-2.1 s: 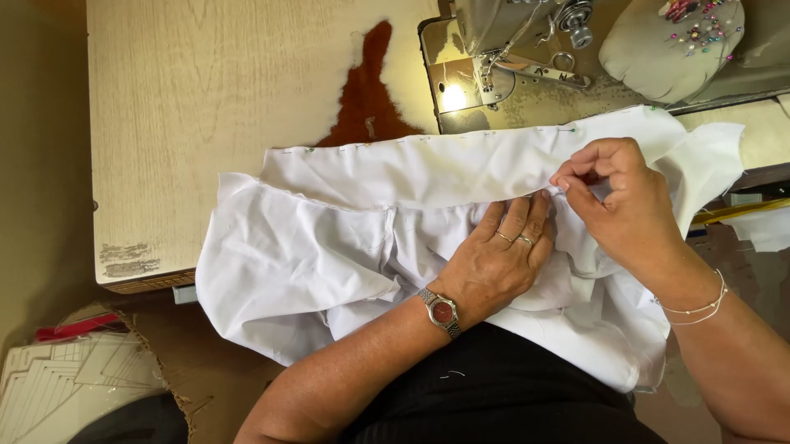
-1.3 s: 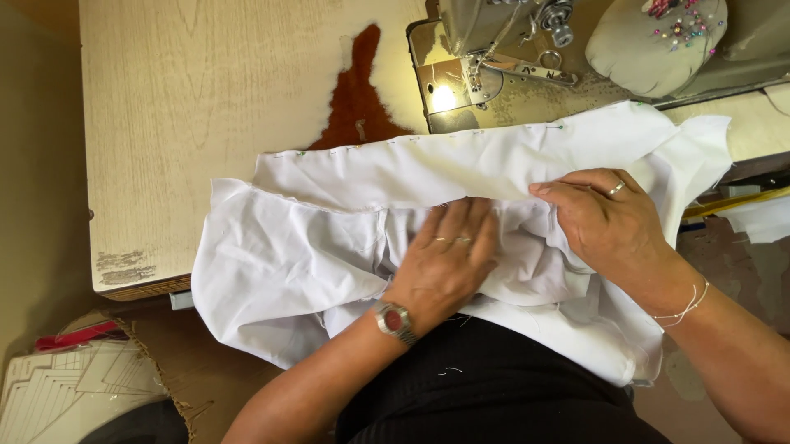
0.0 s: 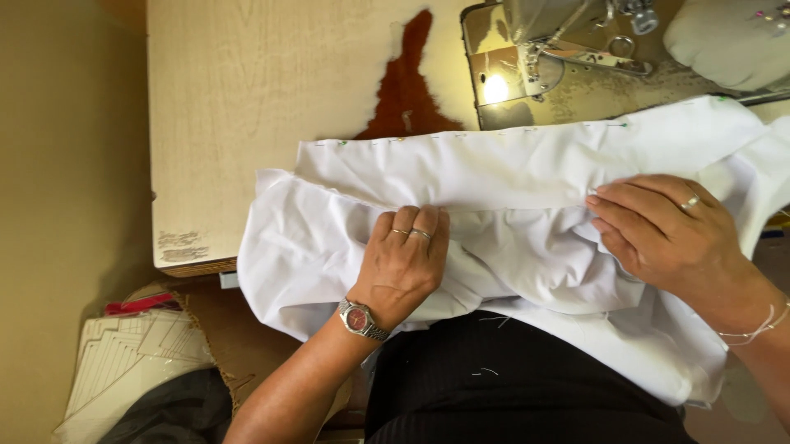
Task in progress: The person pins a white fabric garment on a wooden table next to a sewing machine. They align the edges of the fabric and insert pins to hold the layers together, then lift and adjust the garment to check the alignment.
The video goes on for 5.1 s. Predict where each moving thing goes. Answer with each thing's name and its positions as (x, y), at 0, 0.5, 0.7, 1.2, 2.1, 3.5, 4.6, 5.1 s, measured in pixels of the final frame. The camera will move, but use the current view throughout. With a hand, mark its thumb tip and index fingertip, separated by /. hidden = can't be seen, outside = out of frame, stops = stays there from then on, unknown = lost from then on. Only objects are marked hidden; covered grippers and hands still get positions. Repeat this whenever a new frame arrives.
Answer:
left hand: (427, 226)/(440, 211) (465, 195)/(473, 201) (479, 177)/(476, 185) (474, 195)/(472, 219) (466, 187)/(474, 199) (492, 205)/(492, 200) (418, 205)/(430, 202) (445, 204)/(424, 212)
right hand: (593, 220)/(592, 199) (543, 194)/(541, 186) (547, 182)/(545, 179) (565, 197)/(540, 195) (528, 179)/(530, 180) (547, 193)/(526, 192) (485, 198)/(481, 202) (468, 202)/(473, 192)

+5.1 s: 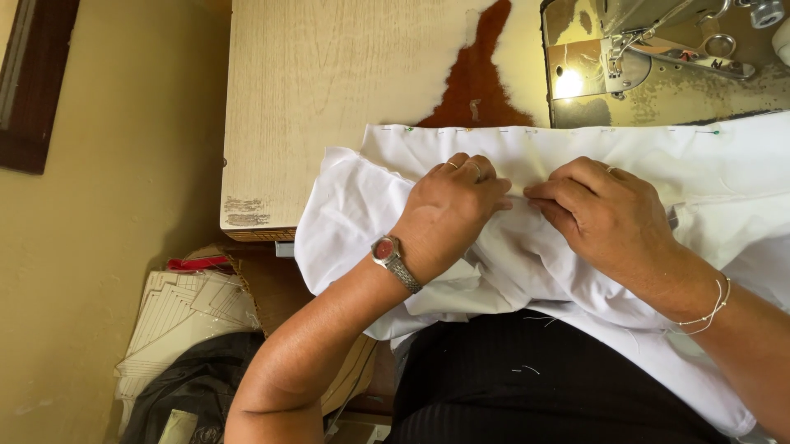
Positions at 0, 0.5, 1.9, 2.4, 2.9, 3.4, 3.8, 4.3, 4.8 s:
left hand: (503, 199)/(483, 204) (484, 182)/(480, 196) (609, 301)/(546, 196) (594, 229)/(568, 202) (570, 188)/(572, 202) (566, 190)/(593, 196) (597, 291)/(652, 199) (580, 304)/(641, 207) (578, 297)/(644, 206)
right hand: (529, 200)/(535, 190) (537, 198)/(535, 186) (698, 182)/(680, 166) (671, 206)/(658, 186) (667, 197)/(657, 193) (681, 184)/(681, 204) (681, 199)/(668, 203) (680, 213)/(696, 188) (702, 193)/(700, 205)

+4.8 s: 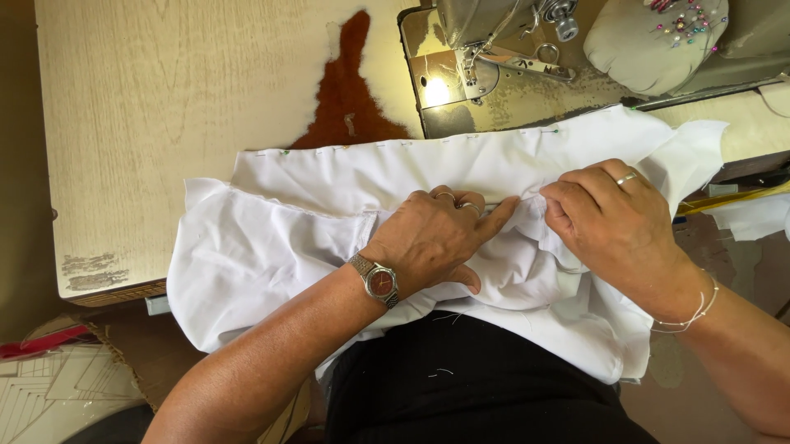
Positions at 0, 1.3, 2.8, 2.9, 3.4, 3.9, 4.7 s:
left hand: (476, 291)/(514, 200) (481, 292)/(528, 193) (477, 289)/(530, 198) (478, 288)/(531, 198) (477, 287)/(533, 196) (499, 272)/(481, 193) (469, 290)/(431, 218)
right hand: (554, 184)/(553, 194) (565, 199)/(568, 211) (558, 177)/(558, 191) (557, 177)/(559, 191) (549, 191)/(540, 192) (506, 229)/(505, 196) (523, 227)/(522, 198)

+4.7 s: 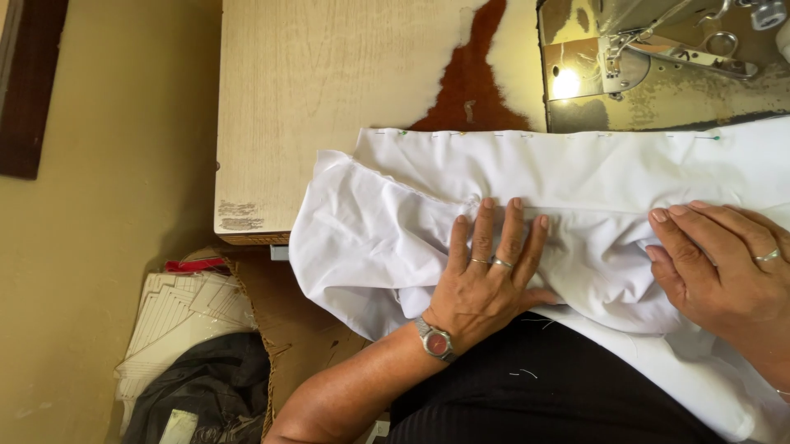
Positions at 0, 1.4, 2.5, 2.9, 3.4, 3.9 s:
left hand: (570, 300)/(543, 218) (474, 189)/(486, 194) (469, 224)/(479, 195) (505, 245)/(485, 199) (330, 191)/(297, 159) (336, 196)/(295, 164)
right hand: (650, 244)/(655, 212) (682, 210)/(661, 212) (684, 210)/(667, 207) (691, 203)/(671, 209) outside outside

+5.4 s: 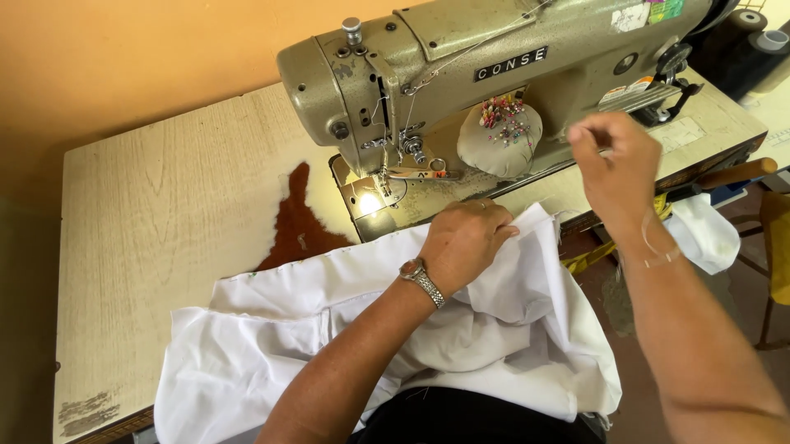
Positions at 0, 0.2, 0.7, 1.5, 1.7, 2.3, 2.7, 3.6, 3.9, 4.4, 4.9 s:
left hand: (516, 230)/(499, 232) (500, 236)/(489, 214) (452, 238)/(453, 220) (443, 212)/(434, 206) (429, 229)/(424, 229) (386, 253)/(384, 256) (378, 259)/(374, 251) (347, 267)/(348, 265) (345, 251)/(348, 249) (396, 324)/(368, 253) (384, 286)/(374, 282)
right hand: (576, 131)/(573, 132) (553, 120)/(552, 122) (527, 153)/(528, 157) (545, 133)/(546, 150) (533, 140)/(538, 126) (402, 247)/(403, 241) (508, 150)/(515, 162) (410, 239)/(406, 228) (418, 224)/(445, 215) (443, 298)/(417, 241) (398, 290)/(392, 269)

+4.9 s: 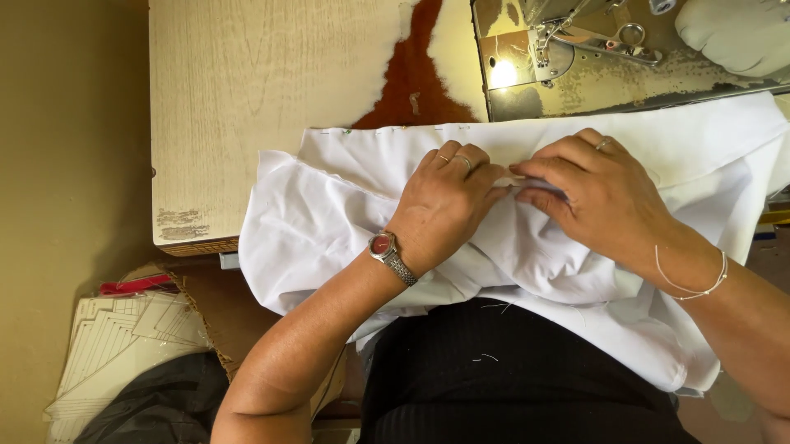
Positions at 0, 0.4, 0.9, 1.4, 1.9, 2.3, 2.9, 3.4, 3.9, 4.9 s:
left hand: (506, 185)/(497, 176) (501, 186)/(491, 181) (489, 173)/(488, 187) (487, 179)/(487, 189) (486, 192)/(493, 193) (488, 195)/(496, 185) (493, 200)/(508, 185) (531, 276)/(512, 191) (531, 270)/(505, 191) (539, 270)/(504, 188)
right hand: (518, 193)/(519, 166) (526, 186)/(519, 171) (519, 187)/(520, 172) (520, 175)/(531, 181) (544, 180)/(532, 184) (562, 176)/(534, 183) (572, 176)/(537, 184) (514, 251)/(544, 156) (505, 269)/(533, 145) (537, 106)/(546, 135)

